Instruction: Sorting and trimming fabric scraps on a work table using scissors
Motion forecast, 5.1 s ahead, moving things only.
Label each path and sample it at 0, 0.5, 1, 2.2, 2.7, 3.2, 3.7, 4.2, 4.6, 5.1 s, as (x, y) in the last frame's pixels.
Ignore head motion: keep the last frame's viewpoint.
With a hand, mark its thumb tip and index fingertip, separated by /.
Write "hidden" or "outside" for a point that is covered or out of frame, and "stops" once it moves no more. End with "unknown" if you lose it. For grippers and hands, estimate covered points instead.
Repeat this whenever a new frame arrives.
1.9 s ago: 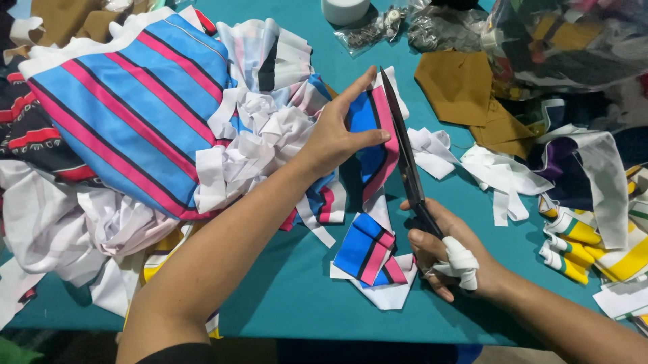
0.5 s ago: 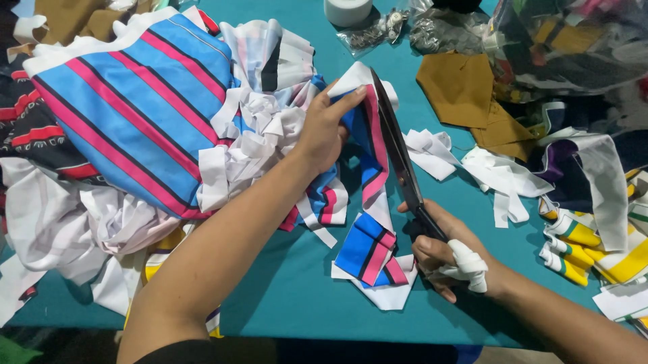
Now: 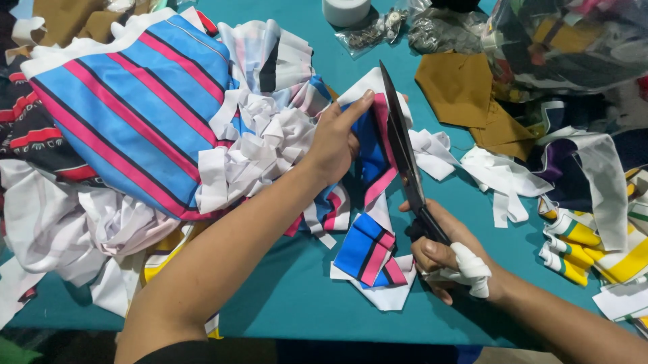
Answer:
blue and pink fabric strip: (375, 142) (376, 144) (380, 147) (381, 148) (382, 150) (383, 151) (385, 152) (386, 154) stops
left hand: (372, 94)/(369, 105) (375, 97)/(376, 103) (378, 100)/(357, 124) (375, 102)/(383, 91) (380, 104)/(386, 97) (382, 108)/(390, 98) (386, 110)/(389, 106) (386, 114)/(393, 110) (392, 115)/(396, 118) (391, 119)/(374, 130)

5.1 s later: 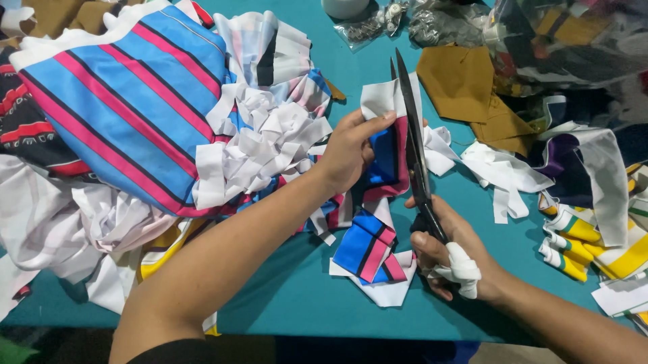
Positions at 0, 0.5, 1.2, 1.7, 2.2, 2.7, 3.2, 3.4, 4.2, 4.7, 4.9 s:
large black scissors: (418, 178) (423, 177) (458, 140) (473, 137) (478, 138) (487, 137) stops
blue and pink fabric strip: (388, 154) (392, 160) (390, 167) (386, 166) (391, 164) (396, 166) (398, 166) (397, 166) (410, 165) (398, 167) (402, 169)
white fabric trimmings: (439, 150) (439, 150) (439, 150) (439, 150) (439, 150) (439, 150) (439, 150) (439, 150) (441, 160) (472, 140) (460, 152)
left hand: (394, 115)/(376, 126) (401, 125)/(406, 119) (411, 140)/(410, 139) (401, 131)/(408, 127) (408, 135)/(414, 135) (411, 142)/(421, 137) (411, 150)/(421, 140) (411, 146)/(424, 138) (409, 136)/(423, 126) (405, 130)/(409, 124) (409, 131)/(423, 112)
right hand: (411, 235)/(404, 211) (414, 235)/(408, 209) (448, 200)/(474, 128) (505, 207)/(509, 139) (508, 185)/(520, 135) (511, 205)/(506, 168) (544, 197)/(552, 144) (497, 146)/(505, 99) (427, 166)/(425, 150) (530, 125)/(527, 95) (458, 149)/(458, 124)

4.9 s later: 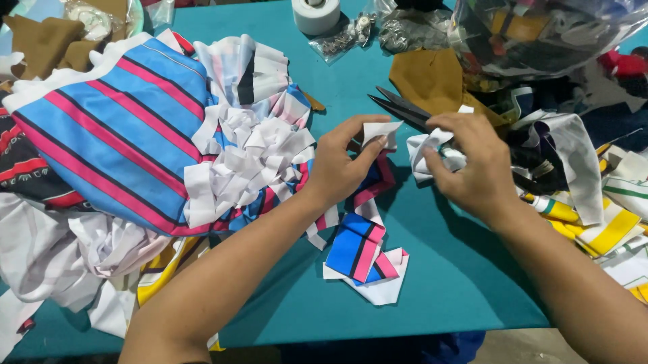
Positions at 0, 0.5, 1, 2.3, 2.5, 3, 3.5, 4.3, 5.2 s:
white fabric trimmings: (433, 150) (427, 151) (421, 157) (460, 122) (498, 124) (446, 133) (435, 161) hidden hidden
bunch of white fabric scraps: (249, 155) (249, 155) (249, 155) (249, 155) (249, 155) (249, 155) (271, 143) (473, 159) (468, 139)
left hand: (382, 135)/(392, 116) (406, 163)/(408, 127) (416, 184)/(418, 122) (458, 131)/(452, 116) (475, 170)/(474, 146) (421, 117)/(428, 119) (269, 169)/(269, 121) (506, 153)/(518, 140) (365, 104)/(379, 111)
right hand: (431, 147)/(428, 124) (415, 164)/(403, 153) (430, 149)/(431, 143) (478, 120)/(471, 111) (512, 97)/(514, 89) (451, 144)/(447, 115) (437, 152)/(421, 138) (461, 150)/(454, 122) (455, 136)/(474, 106)

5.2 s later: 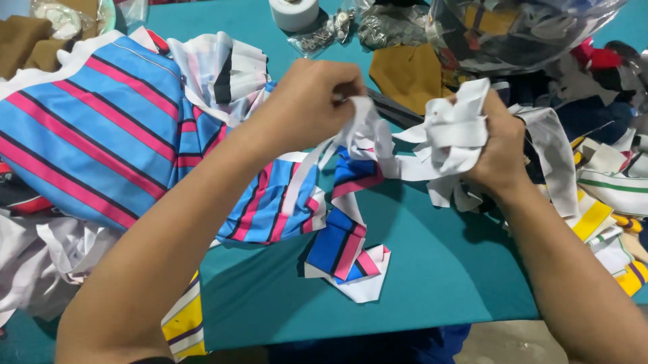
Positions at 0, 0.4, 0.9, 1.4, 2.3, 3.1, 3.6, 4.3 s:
blue and pink fabric strip: (356, 172) (356, 172) (356, 172) (359, 170) (300, 179) stops
bunch of white fabric scraps: (446, 134) (433, 138) (430, 149) (527, 114) (441, 146) (387, 138) (413, 163) (420, 161)
left hand: (342, 101)/(357, 108) (384, 122)/(395, 81) (413, 127)/(430, 120) (342, 177)/(363, 174) (400, 157)/(415, 130) (369, 129)/(386, 111) (416, 161)/(421, 117) (389, 159)/(414, 140)
right hand: (434, 132)/(452, 101) (435, 135)/(446, 144) (413, 165)/(429, 95) (556, 114)/(558, 111) (421, 151)/(425, 119) (412, 140)/(432, 98) (412, 161)/(398, 145) (413, 159)/(410, 140)

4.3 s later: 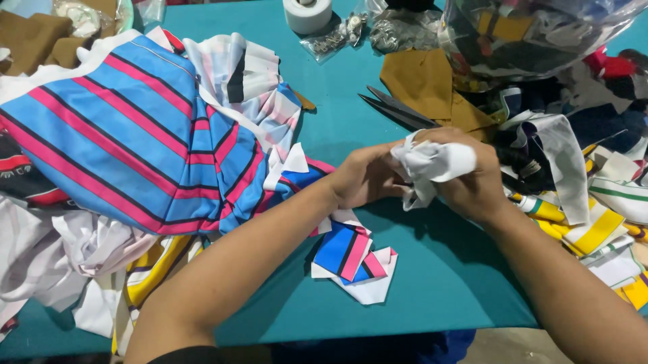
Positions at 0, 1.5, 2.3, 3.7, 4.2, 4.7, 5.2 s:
bunch of white fabric scraps: (428, 165) (397, 151) (414, 169) (401, 68) (399, 26) (372, 39) (372, 39)
left hand: (396, 162)/(421, 143) (429, 141)/(420, 152) (430, 168)/(425, 120) (405, 76)/(403, 55) (390, 22)/outside (409, 63)/(413, 18) (367, 187)/(372, 171)
right hand: (420, 162)/(418, 143) (392, 178)/(403, 119) (394, 167)/(412, 145) (396, 165)/(415, 108) (396, 168)/(401, 126) (396, 171)/(397, 131) (393, 173)/(387, 140)

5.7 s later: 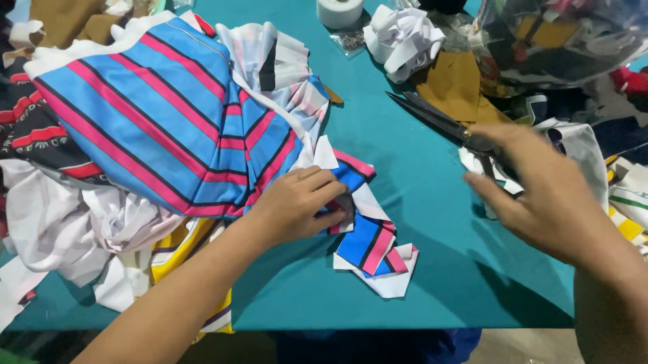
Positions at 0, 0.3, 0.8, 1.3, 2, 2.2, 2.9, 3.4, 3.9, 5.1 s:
blue and pink fabric strip: (348, 174) (348, 174) (351, 175) (459, 196) (429, 193) (436, 202) (432, 193) (444, 182) (473, 158) (429, 148)
left hand: (343, 211)/(341, 194) (337, 184)/(338, 180) (329, 180)/(330, 166) (452, 201)/(445, 198) (423, 211)/(440, 202) (420, 201)/(446, 180) (412, 189)/(440, 173) (432, 179)/(451, 172) (440, 194)/(434, 196) (297, 152)/(311, 141)
right hand: (469, 180)/(475, 128) (457, 162)/(464, 145) (432, 149)/(446, 170) (490, 155)/(464, 130) (413, 197)/(425, 113) (450, 245)/(434, 169) (455, 162)/(462, 139) (426, 188)/(422, 152) (523, 119)/(519, 114) (639, 105)/(641, 99)

